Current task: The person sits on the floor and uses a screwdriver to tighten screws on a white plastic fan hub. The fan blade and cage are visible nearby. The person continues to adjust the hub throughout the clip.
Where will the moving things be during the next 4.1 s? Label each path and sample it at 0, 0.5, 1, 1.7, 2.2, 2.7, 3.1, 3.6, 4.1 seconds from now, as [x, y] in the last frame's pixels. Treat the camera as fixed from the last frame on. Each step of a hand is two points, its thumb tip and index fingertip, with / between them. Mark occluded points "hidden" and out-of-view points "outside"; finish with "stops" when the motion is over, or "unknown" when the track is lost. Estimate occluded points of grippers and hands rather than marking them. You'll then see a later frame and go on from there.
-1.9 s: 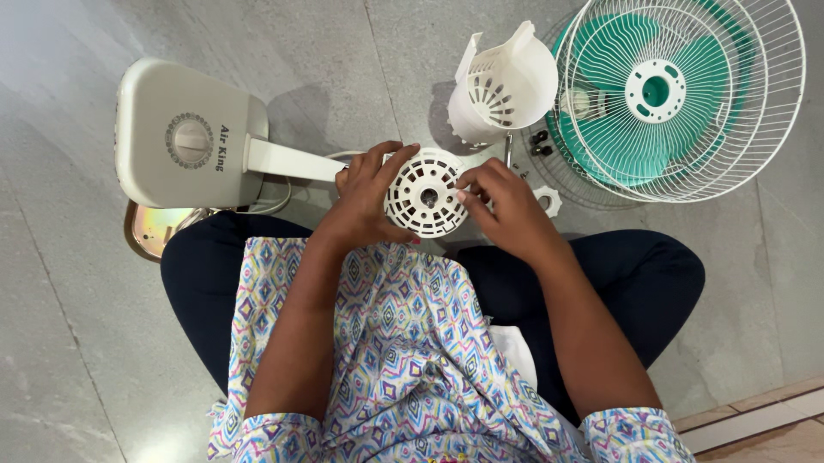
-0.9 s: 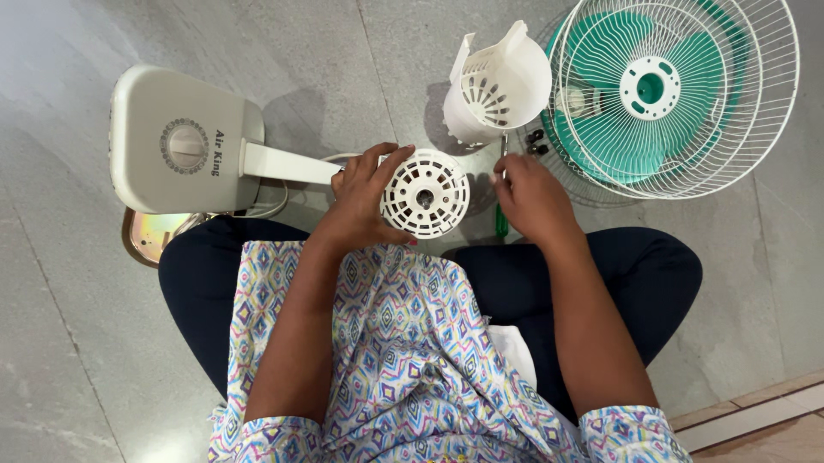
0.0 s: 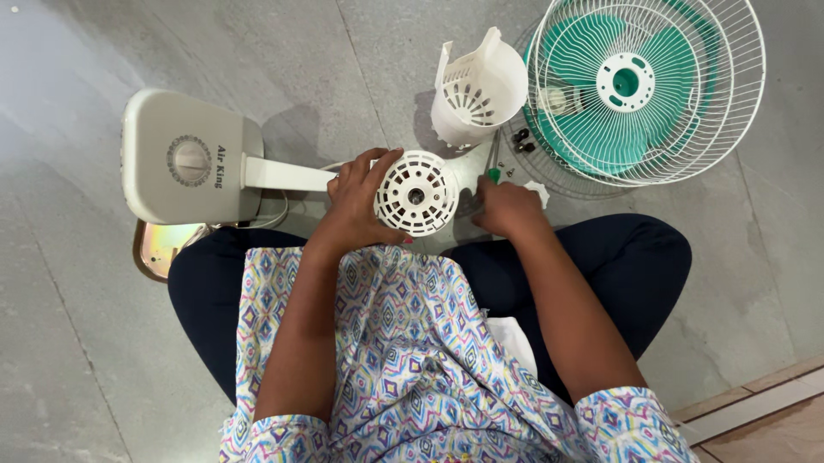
green-handled screwdriver: [493, 175] [515, 154] [480, 211] [452, 226] [446, 229] [442, 232] [443, 224] [439, 220] [421, 227]
right hand: [477, 224]/[484, 196] [525, 150]/[534, 135] [540, 198]/[539, 172] [483, 249]/[503, 216] [475, 253]/[495, 217] [468, 250]/[490, 220] [470, 223]/[480, 203] [416, 216]/[446, 190] [389, 214]/[431, 197]

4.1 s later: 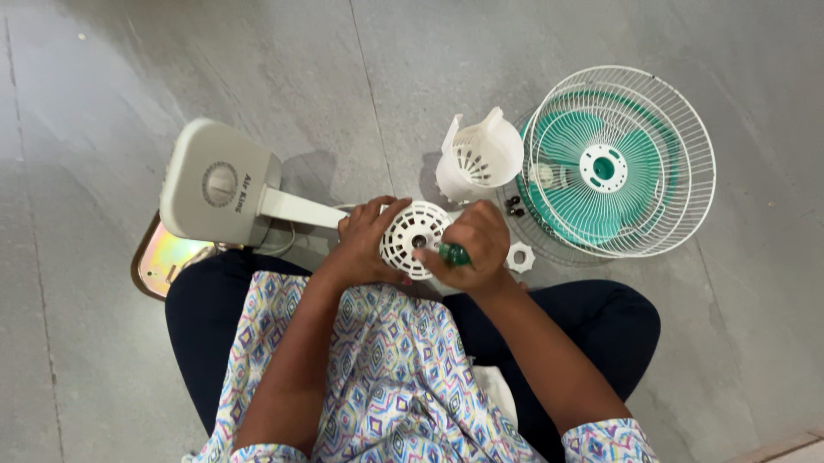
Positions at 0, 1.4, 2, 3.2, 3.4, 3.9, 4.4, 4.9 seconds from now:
green-handled screwdriver: [451, 253] [489, 254] [477, 246] [471, 274] [484, 272] [478, 255] stops
right hand: [411, 249]/[449, 239] [473, 254]/[489, 254] [493, 258]/[464, 236] [439, 299]/[470, 265] [442, 279]/[470, 266] [456, 268]/[454, 237] [460, 282]/[474, 251] [495, 272]/[452, 246]

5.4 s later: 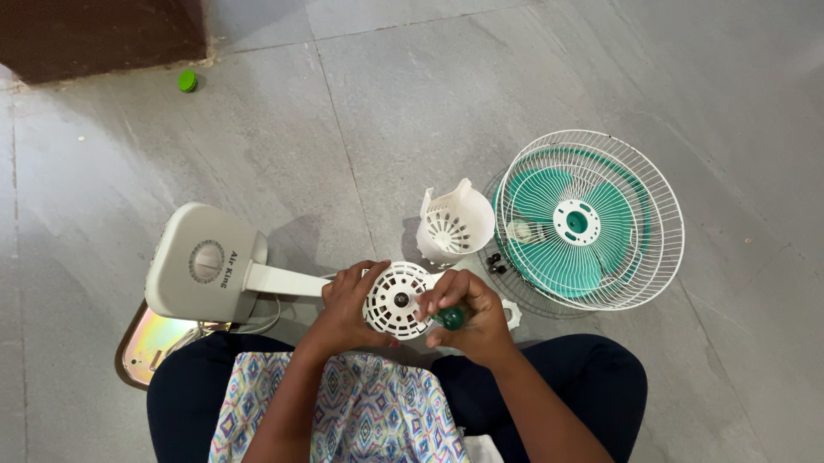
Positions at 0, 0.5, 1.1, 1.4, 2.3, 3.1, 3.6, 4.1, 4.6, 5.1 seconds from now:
green-handled screwdriver: [445, 315] [445, 312] [456, 310] [442, 304] [437, 298] [456, 319] [446, 297] [463, 315] [447, 296] [445, 298]
right hand: [427, 344]/[448, 311] [452, 335]/[423, 299] [426, 317]/[440, 313] [450, 320]/[421, 289] [423, 313]/[422, 294] [427, 323]/[426, 315] [462, 304]/[431, 279] [430, 327]/[458, 318] [467, 310]/[447, 279] [428, 307]/[451, 287]

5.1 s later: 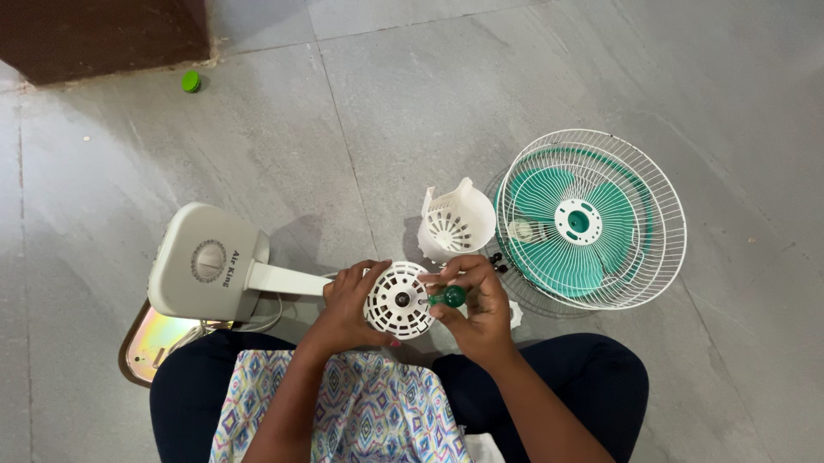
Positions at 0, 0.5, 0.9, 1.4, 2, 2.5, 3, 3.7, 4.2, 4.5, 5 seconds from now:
right hand: [428, 306]/[451, 286] [424, 307]/[447, 283] [438, 322]/[426, 298] [429, 300]/[440, 274] [442, 306]/[438, 302] [444, 307]/[444, 302] [443, 329]/[430, 306] [425, 305]/[425, 285] [442, 307]/[430, 279] [451, 322]/[433, 299] [428, 312]/[425, 293]

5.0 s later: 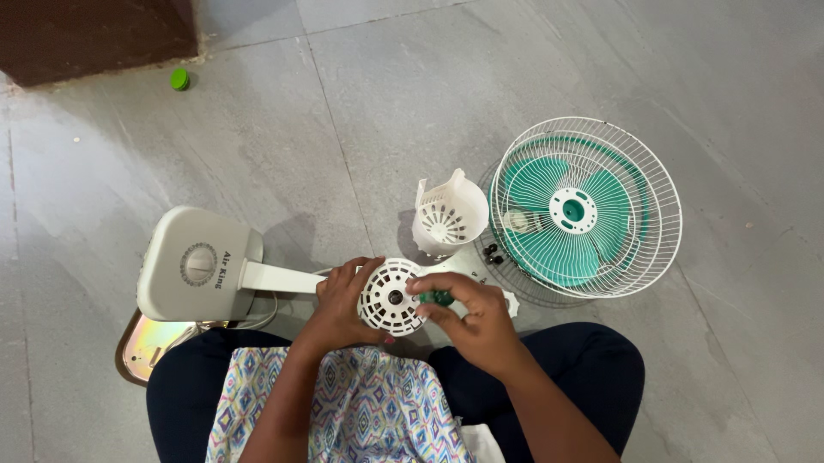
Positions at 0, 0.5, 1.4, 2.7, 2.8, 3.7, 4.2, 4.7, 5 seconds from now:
green-handled screwdriver: [433, 297] [442, 312] [423, 315] [434, 304] [430, 304] [441, 280] [439, 288] [439, 314] [441, 310]
right hand: [419, 311]/[416, 291] [440, 338]/[422, 317] [408, 340]/[396, 312] [427, 322]/[415, 296] [422, 323]/[413, 298] [449, 284]/[442, 259] [432, 302]/[438, 278] [424, 349]/[437, 331] [427, 314]/[437, 324]

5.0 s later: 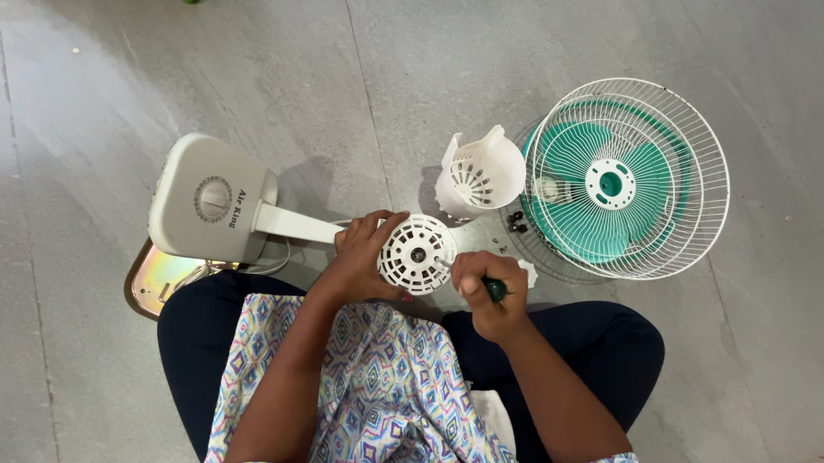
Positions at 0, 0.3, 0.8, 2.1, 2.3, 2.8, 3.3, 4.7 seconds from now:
green-handled screwdriver: [476, 279] [479, 271] [502, 263] [483, 272] [467, 272] [475, 245] [477, 246] [444, 247]
right hand: [463, 282]/[468, 292] [485, 259]/[481, 275] [568, 266]/[547, 275] [501, 266]/[495, 278] [477, 270]/[476, 275] [492, 245]/[484, 225] [474, 226]/[490, 225] [493, 283]/[488, 244]

